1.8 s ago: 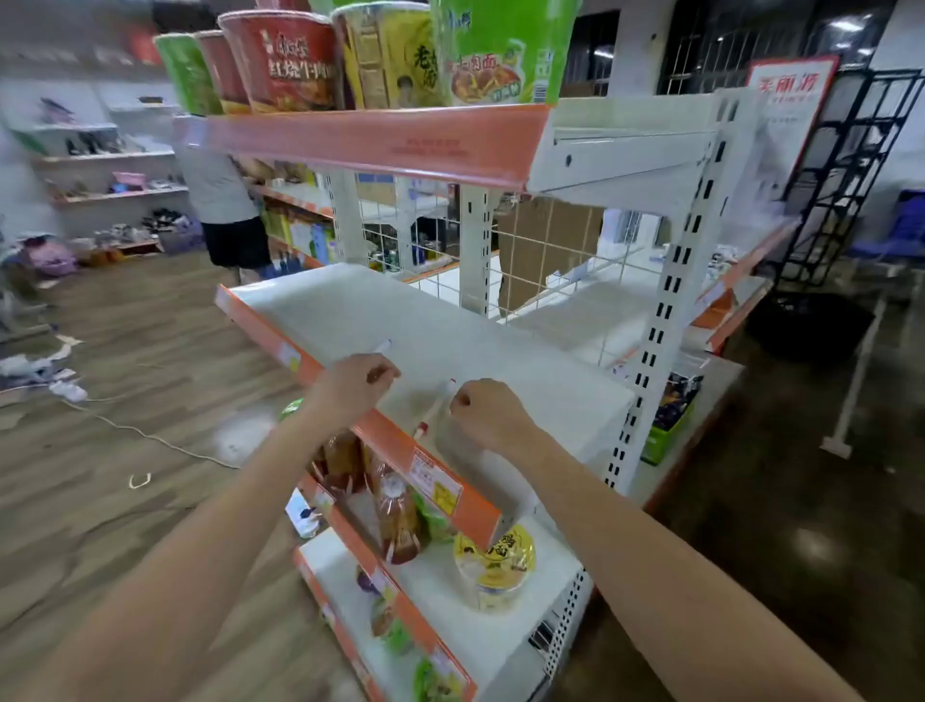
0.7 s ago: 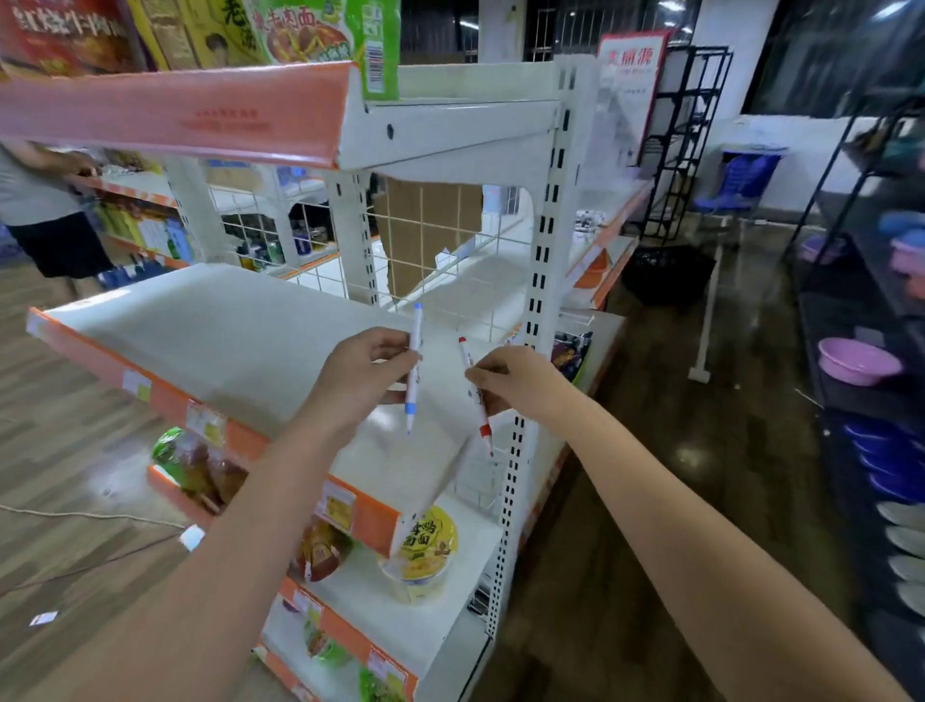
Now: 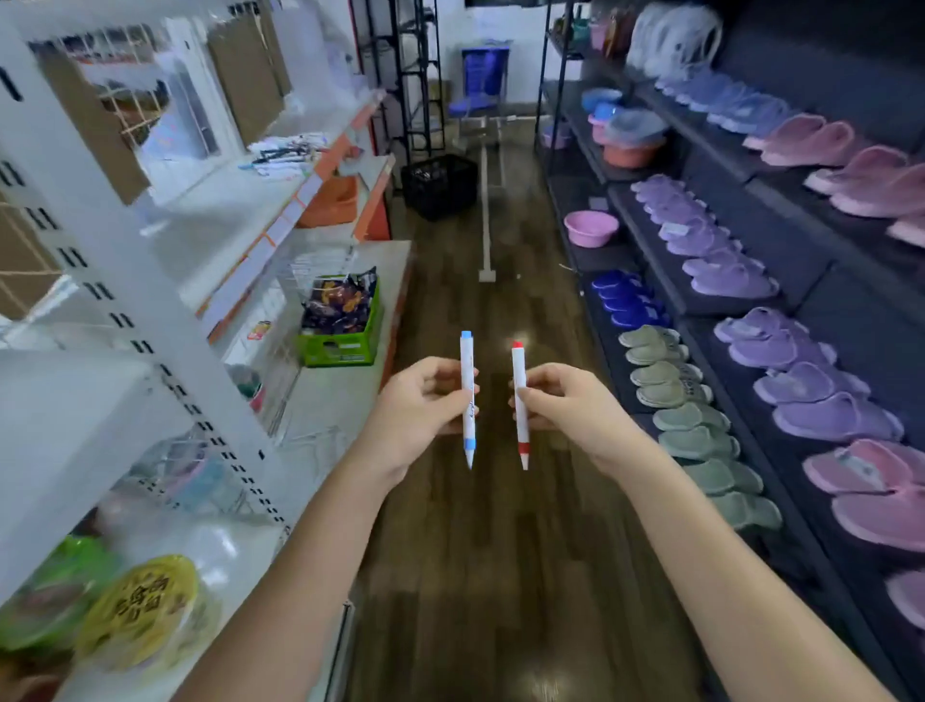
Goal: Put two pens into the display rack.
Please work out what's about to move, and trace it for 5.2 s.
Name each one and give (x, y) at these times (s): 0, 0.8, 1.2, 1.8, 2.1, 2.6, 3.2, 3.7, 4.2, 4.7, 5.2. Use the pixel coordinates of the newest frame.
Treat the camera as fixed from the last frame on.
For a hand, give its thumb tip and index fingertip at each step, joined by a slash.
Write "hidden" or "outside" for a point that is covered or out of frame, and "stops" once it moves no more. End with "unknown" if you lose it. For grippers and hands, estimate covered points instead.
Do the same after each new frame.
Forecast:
white pen with blue cap: (468, 398) (517, 219) (536, 167) (516, 119) (510, 106) (494, 83) (459, 67) (438, 59) (403, 50) (365, 46) (354, 51)
white pen with red cap: (520, 404) (536, 225) (549, 169) (531, 126) (521, 114) (501, 91) (467, 75) (443, 64) (404, 52) (365, 50) (349, 56)
left hand: (471, 390)/(477, 373) (519, 223)/(522, 216) (536, 169)/(537, 168) (515, 122)/(516, 119) (510, 109)/(512, 108) (493, 87)/(495, 86) (459, 70)/(460, 70) (437, 64)/(438, 61) (400, 55)/(400, 51) (362, 52)/(362, 46) (351, 56)/(350, 52)
right hand: (511, 387)/(506, 384) (534, 218)/(534, 219) (546, 164)/(546, 164) (528, 122)/(528, 123) (518, 109)/(519, 110) (499, 88)/(499, 87) (465, 71)/(465, 72) (440, 63)/(441, 59) (401, 50)/(400, 50) (363, 50)/(362, 45) (348, 58)/(347, 53)

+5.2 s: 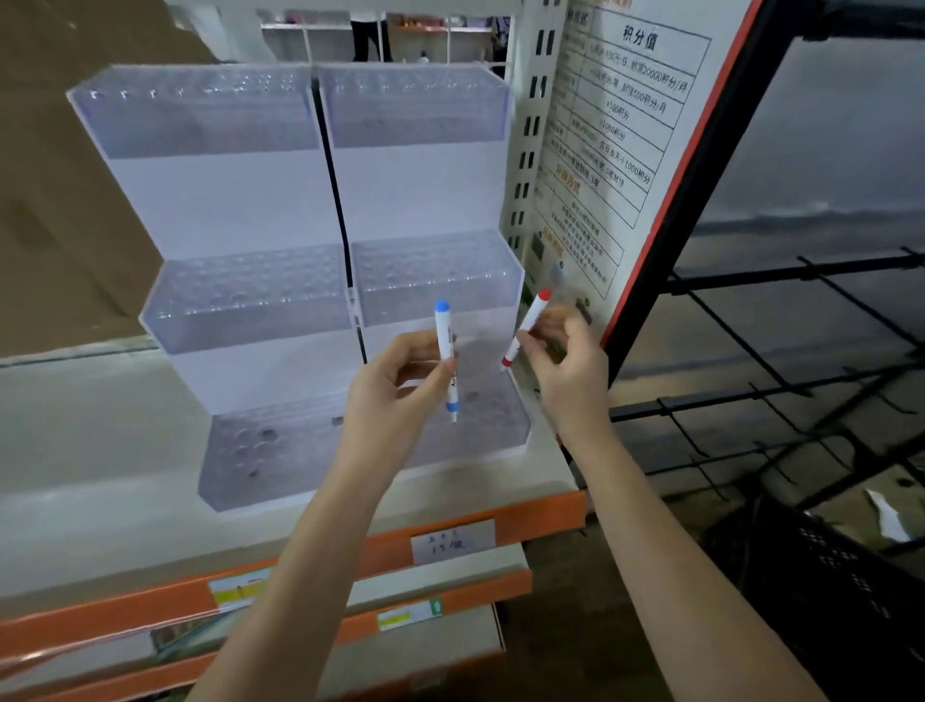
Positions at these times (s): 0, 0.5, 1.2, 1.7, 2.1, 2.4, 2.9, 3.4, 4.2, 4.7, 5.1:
white pen with blue cap: (447, 360) (454, 363) (458, 368) (494, 332) (493, 335) (486, 343) (487, 346) (485, 368) (487, 361) stops
white pen with red cap: (525, 330) (503, 346) (498, 360) (495, 369) stops
left hand: (452, 358)/(455, 345) (460, 360)/(464, 343) (460, 374)/(469, 356) (419, 392)/(426, 382) (412, 412)/(420, 406) (413, 413)/(421, 407) (413, 412)/(420, 406) (413, 410)/(419, 407) (383, 409)/(387, 413) (38, 519)/(41, 508) outside
right hand: (519, 332)/(530, 316) (500, 347)/(501, 312) (471, 355)/(479, 324) (495, 324)/(504, 299) (498, 323)/(503, 289) (490, 330)/(492, 299) (494, 323)/(498, 310) (489, 347)/(497, 341) (425, 409)/(422, 391) (127, 500)/(99, 482) outside

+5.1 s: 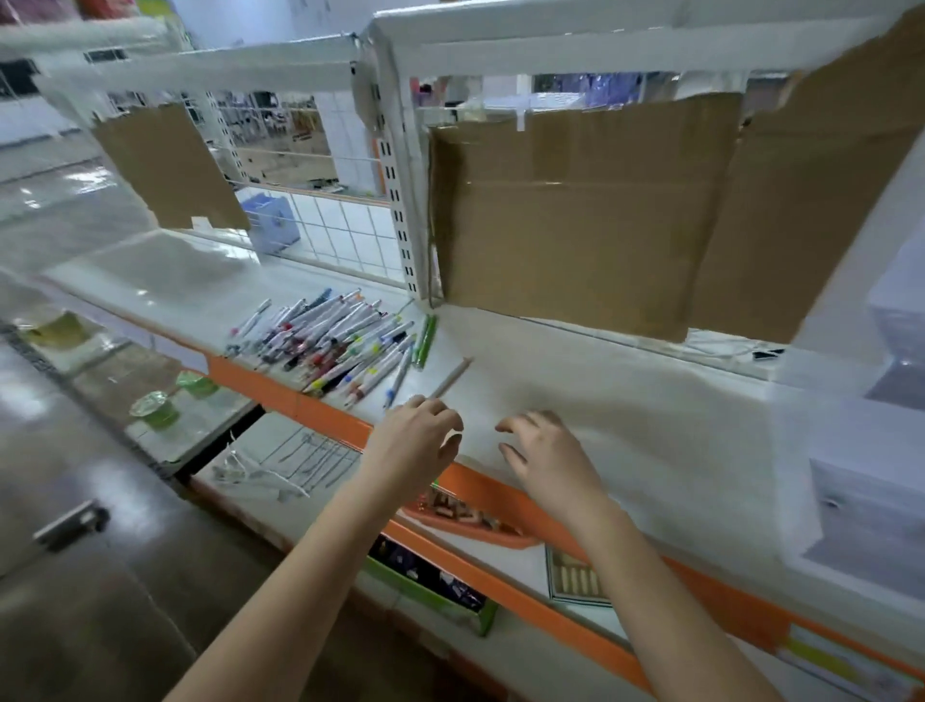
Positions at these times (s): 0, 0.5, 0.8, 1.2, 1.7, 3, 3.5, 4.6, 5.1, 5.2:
white pen with peach cap: (449, 381) (449, 381) (425, 386) (437, 364) (475, 382) outside outside outside outside outside
white pen with blue cap: (399, 376) (399, 376) (404, 386) (399, 386) (441, 353) outside outside outside outside outside
left hand: (464, 424)/(467, 415) (399, 353)/(399, 350) (403, 353)/(398, 359) (412, 358)/(404, 362) (454, 340)/(451, 336) outside outside outside outside outside
right hand: (499, 431)/(493, 414) (451, 353)/(461, 359) (438, 348)/(458, 352) (438, 356)/(444, 365) (476, 339)/(485, 342) outside outside outside outside outside

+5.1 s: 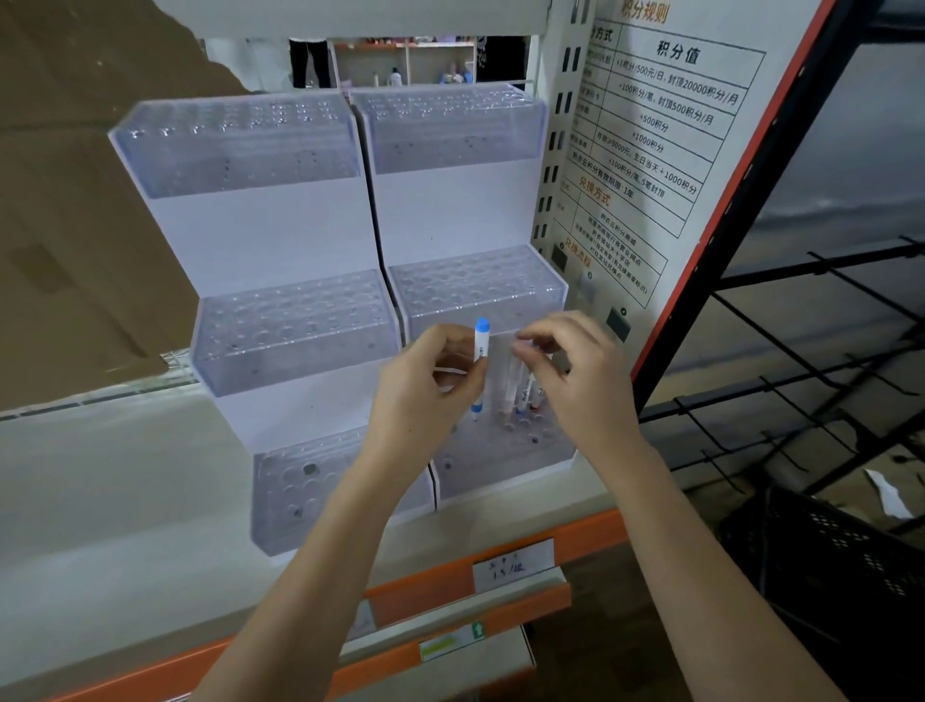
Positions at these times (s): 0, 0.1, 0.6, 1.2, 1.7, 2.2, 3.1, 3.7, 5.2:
white pen with blue cap: (478, 368) (489, 368) (506, 359) (505, 360) (496, 391) (494, 393) (487, 398) stops
left hand: (482, 364)/(485, 346) (491, 367)/(495, 348) (488, 364)/(500, 349) (453, 433)/(455, 430) (454, 421)/(454, 429) (449, 438)/(453, 430) (213, 527)/(215, 520) outside outside
right hand: (516, 340)/(522, 335) (517, 343)/(521, 320) (513, 333)/(515, 318) (516, 332)/(517, 313) (505, 355)/(510, 358) (509, 358)/(508, 357) (261, 506)/(268, 504) outside outside

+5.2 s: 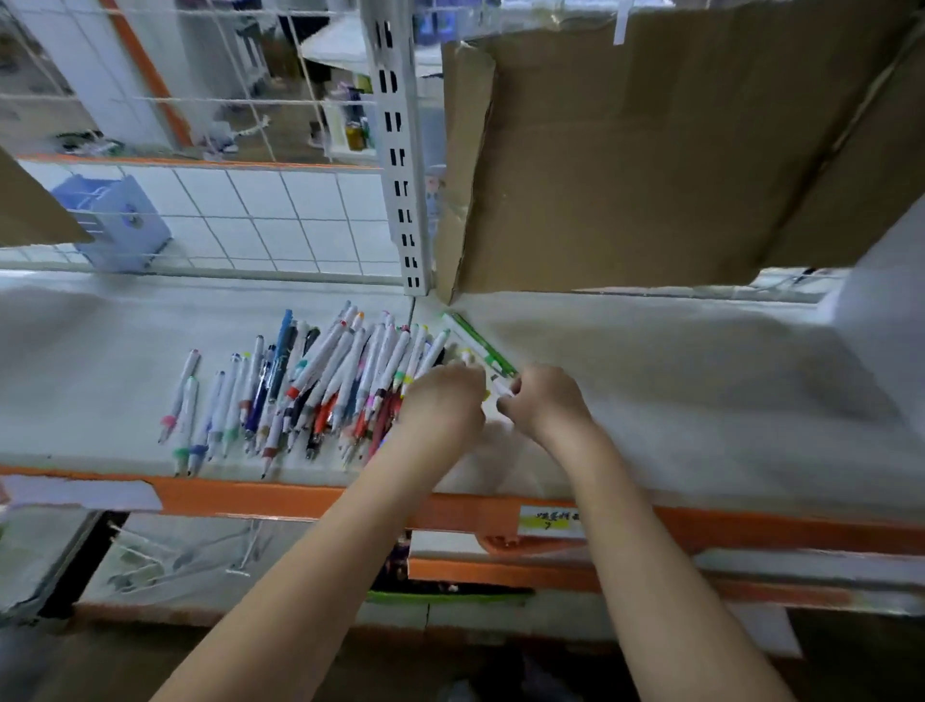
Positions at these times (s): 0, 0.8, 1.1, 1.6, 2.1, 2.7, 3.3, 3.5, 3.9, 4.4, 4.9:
white pen with brown cap: (502, 388) outside outside outside outside outside outside outside stops
white pen with neon yellow cap: (465, 359) outside outside outside outside outside outside outside outside outside outside
left hand: (467, 387)/(468, 365) outside outside outside outside outside outside outside outside outside outside
right hand: (510, 402)/(526, 405) outside outside outside outside outside outside outside outside outside outside

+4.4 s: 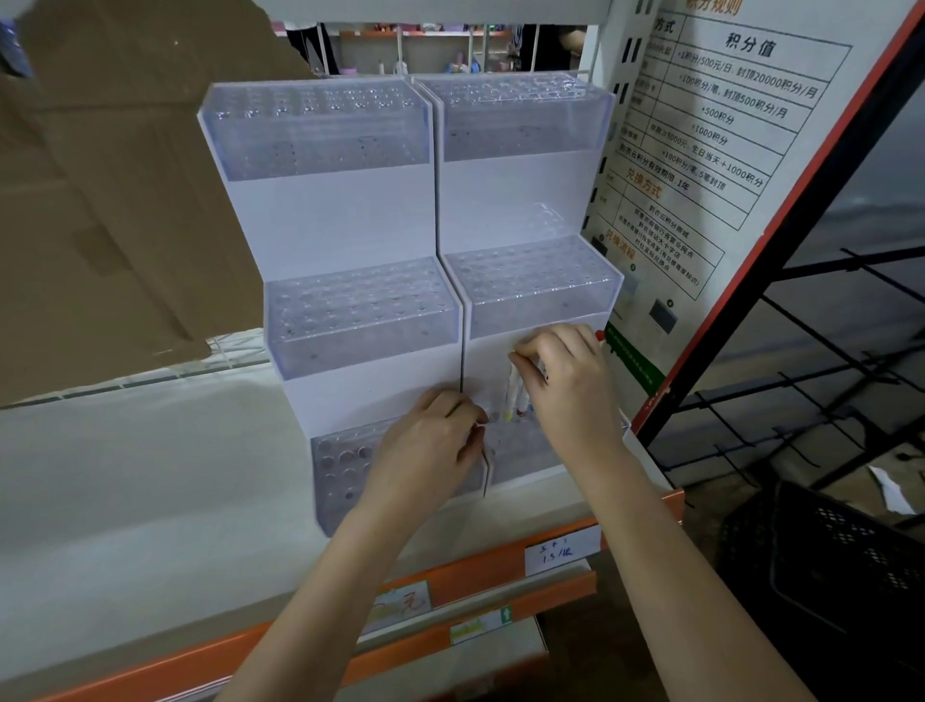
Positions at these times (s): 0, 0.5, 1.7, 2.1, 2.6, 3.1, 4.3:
white pen with yellow cap: hidden hidden outside outside outside outside (501, 438)
white pen with green cap: hidden hidden hidden outside outside outside (430, 414)
left hand: (473, 436)/(477, 425) (469, 436)/(473, 426) outside outside outside outside (439, 396)/(436, 383)
right hand: (520, 354)/(527, 357) (529, 374)/(528, 354) outside outside outside outside (524, 405)/(543, 373)

